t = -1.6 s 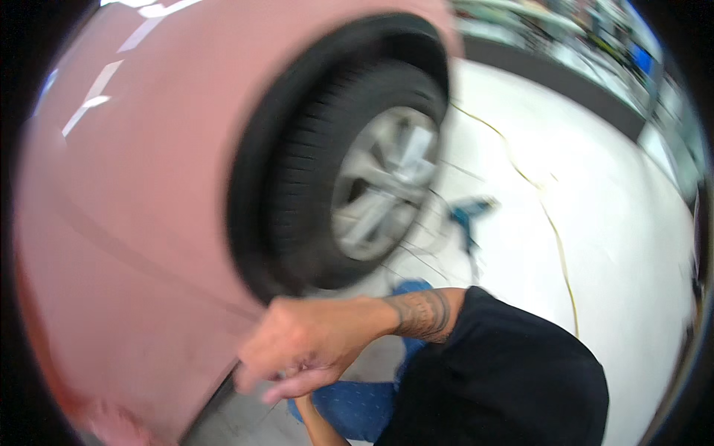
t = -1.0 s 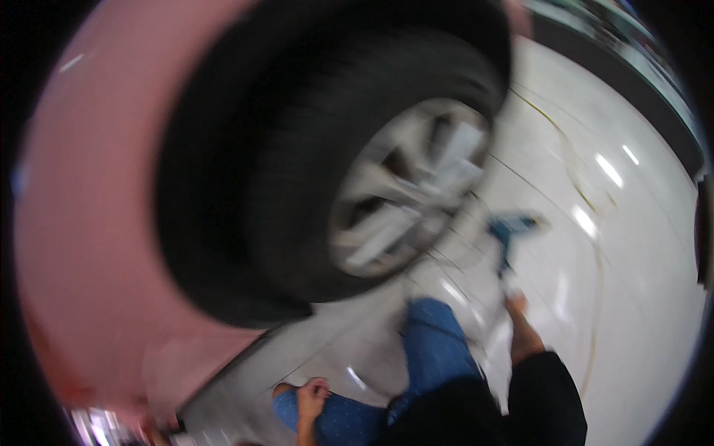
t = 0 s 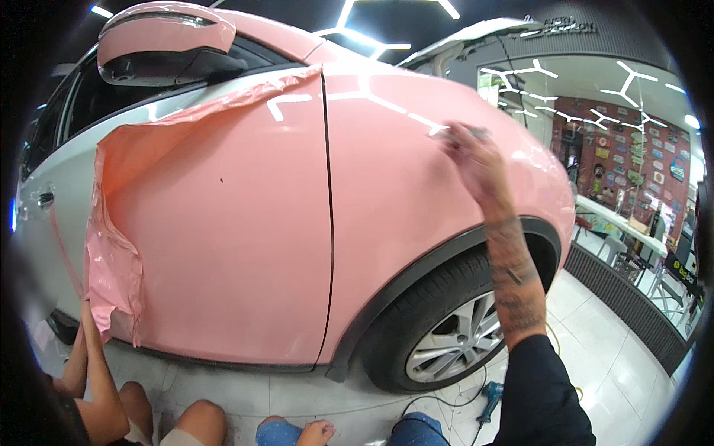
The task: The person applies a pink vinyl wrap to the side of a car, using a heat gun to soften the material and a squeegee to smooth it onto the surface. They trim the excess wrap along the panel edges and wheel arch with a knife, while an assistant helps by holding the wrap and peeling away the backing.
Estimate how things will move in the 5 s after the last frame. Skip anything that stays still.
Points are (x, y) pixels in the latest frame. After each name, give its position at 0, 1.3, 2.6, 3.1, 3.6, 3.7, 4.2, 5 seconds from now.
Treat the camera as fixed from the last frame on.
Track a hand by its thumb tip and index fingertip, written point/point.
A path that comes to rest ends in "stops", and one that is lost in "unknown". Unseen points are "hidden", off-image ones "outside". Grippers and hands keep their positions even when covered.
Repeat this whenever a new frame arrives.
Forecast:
metal tweezers: (469, 132) (355, 70) (342, 83) (353, 71) (328, 77) (324, 79) (331, 61) (351, 67)
left hand: (333, 431)/(330, 427) (337, 431)/(337, 428) (298, 94)/(299, 87) (292, 94)/(295, 87) (292, 95)/(297, 88) (290, 93)/(295, 85) (283, 93)/(295, 86) (289, 92)/(296, 82)
right hand: (462, 128)/(451, 123) (349, 70)/(348, 75) (341, 83)/(341, 83) (346, 74)/(343, 76) (328, 76)/(331, 72) (321, 74)/(323, 71) (326, 57)/(330, 63) (348, 63)/(346, 69)

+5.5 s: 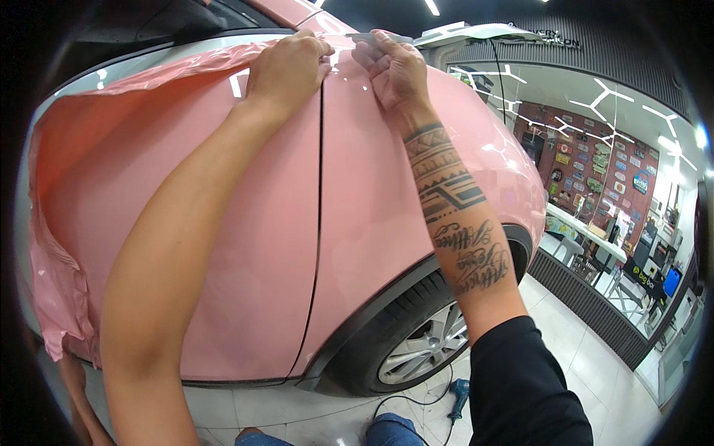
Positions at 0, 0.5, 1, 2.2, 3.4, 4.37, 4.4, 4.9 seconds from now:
metal tweezers: (377, 38) (396, 42) (393, 39) (392, 37) (380, 37) (380, 41) (382, 41) (393, 39)
left hand: (324, 64)/(324, 48) (321, 49)/(315, 45) (318, 53)/(307, 52) (313, 54)/(314, 50) (307, 59)/(303, 60) (317, 74)/(317, 66) (318, 76)/(317, 68) (309, 70)/(314, 64)
right hand: (382, 31)/(373, 31) (400, 37)/(394, 37) (394, 34)/(392, 32) (394, 32)/(390, 30) (378, 33)/(371, 34) (382, 35)/(376, 36) (384, 36)/(378, 37) (394, 33)/(389, 30)

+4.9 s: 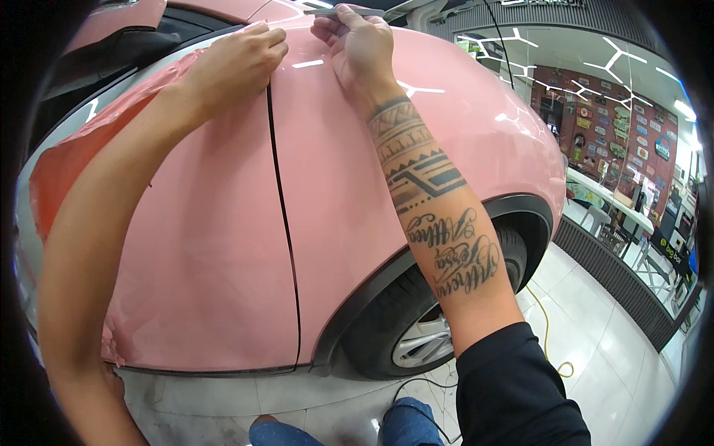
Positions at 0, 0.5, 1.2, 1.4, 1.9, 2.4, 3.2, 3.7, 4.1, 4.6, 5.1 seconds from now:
metal tweezers: (344, 12) (339, 14) (351, 13) (345, 16) (313, 12) (266, 10) (255, 25) (233, 19) (240, 83) (247, 115) (332, 21)
small pink vinyl scrap: hidden hidden hidden hidden (235, 126) (234, 151) (232, 148) (223, 141) (231, 141) (227, 139) (282, 232)
left hand: (262, 65)/(266, 58) (243, 62)/(246, 48) (276, 58)/(308, 46) (275, 55)/(304, 42) (224, 129)/(234, 118) (231, 146)/(231, 137) (231, 144)/(230, 133) (212, 130)/(220, 119) (208, 119)/(236, 120) (220, 130)/(232, 147) (276, 233)/(275, 228)
right hand: (343, 6)/(337, 4) (338, 7)/(330, 6) (351, 7)/(347, 5) (342, 9)/(333, 7) (308, 9)/(303, 13) (275, 18)/(274, 20) (268, 27)/(270, 33) outside/(229, 8) (234, 99)/(228, 95) (246, 122)/(230, 114) (325, 27)/(320, 27)

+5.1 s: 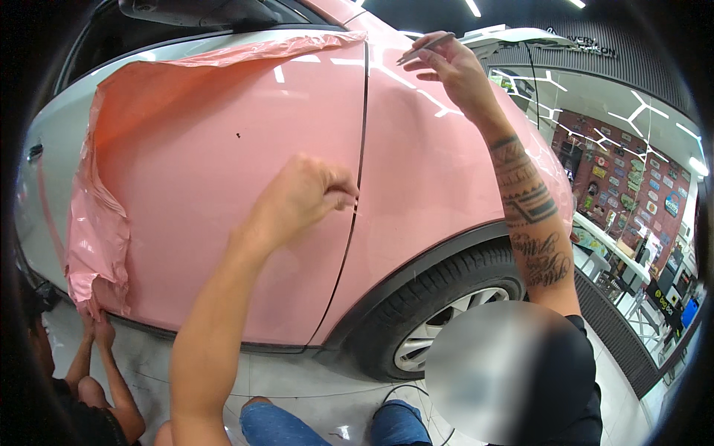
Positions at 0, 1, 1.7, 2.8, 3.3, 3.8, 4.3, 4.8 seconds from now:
metal tweezers: (425, 48) (379, 77) (397, 67) (375, 90) (402, 71) (394, 77) (423, 59) (395, 36)
small pink vinyl scrap: (354, 201) (331, 176) (334, 175) (328, 177) (330, 178) (324, 176) (327, 102) (345, 73)
left hand: (349, 201)/(348, 197) (324, 170)/(327, 163) (326, 170)/(331, 166) (327, 172)/(327, 165) (323, 176)/(328, 167) (320, 171)/(325, 163) (322, 93)/(321, 87) (338, 61)/(335, 53)
right hand: (420, 51)/(414, 50) (375, 84)/(376, 74) (386, 67)/(387, 66) (371, 91)/(371, 83) (396, 68)/(394, 69) (390, 73)/(384, 77) (424, 56)/(418, 56) (394, 33)/(388, 41)

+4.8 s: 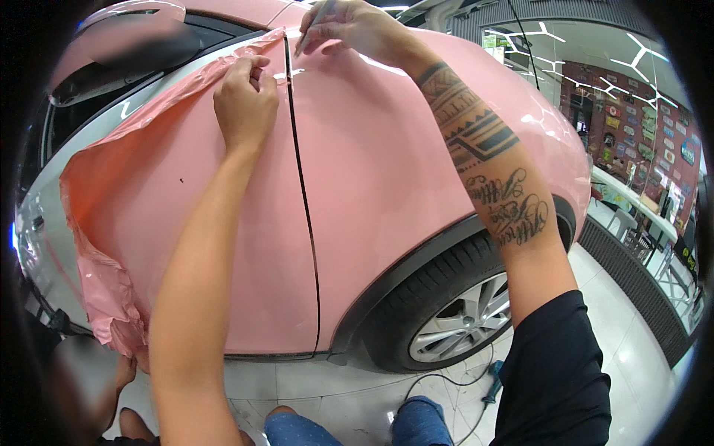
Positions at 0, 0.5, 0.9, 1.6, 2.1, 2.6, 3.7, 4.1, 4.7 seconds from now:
metal tweezers: (314, 25) (318, 27) (305, 38) (303, 27) (290, 42) (283, 64) (322, 29) stops
left hand: (266, 71)/(264, 63) (258, 147)/(258, 143) (270, 174)/(275, 173) (300, 109)/(288, 109) (298, 112)/(287, 110) (309, 122)/(288, 113) (294, 118)/(290, 128) (295, 126)/(284, 132) (299, 112)/(291, 115)
right hand: (309, 22)/(308, 32) (313, 34)/(306, 35) (306, 42)/(295, 42) (305, 32)/(295, 32) (297, 45)/(280, 42) (294, 63)/(276, 61) (321, 34)/(312, 32) (326, 35)/(317, 34) (325, 29)/(316, 30)

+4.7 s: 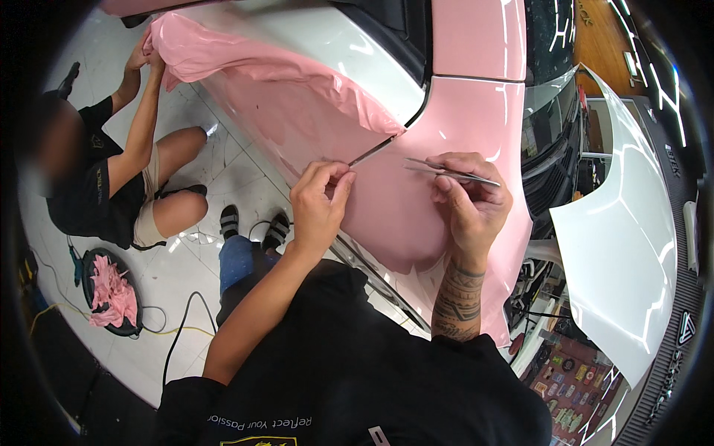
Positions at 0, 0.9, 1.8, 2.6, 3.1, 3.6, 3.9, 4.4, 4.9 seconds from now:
metal tweezers: (453, 173) (377, 155) (376, 162) (411, 150) (377, 177) (220, 267) (260, 255) (354, 226) (327, 261)
left hand: (349, 175)/(346, 168) (324, 167)/(328, 160) (269, 226)/(277, 221) (306, 205)/(310, 198) (318, 195)/(319, 187) (221, 277)/(213, 270) (271, 275)/(266, 271) (282, 252)/(281, 244) (270, 298)/(270, 292)
right hand: (441, 178)/(445, 162) (377, 165)/(374, 154) (372, 167)/(374, 158) (399, 147)/(404, 145) (372, 179)/(373, 172) (220, 276)/(214, 264) (253, 274)/(237, 260) (338, 218)/(316, 229) (309, 264)/(296, 261)

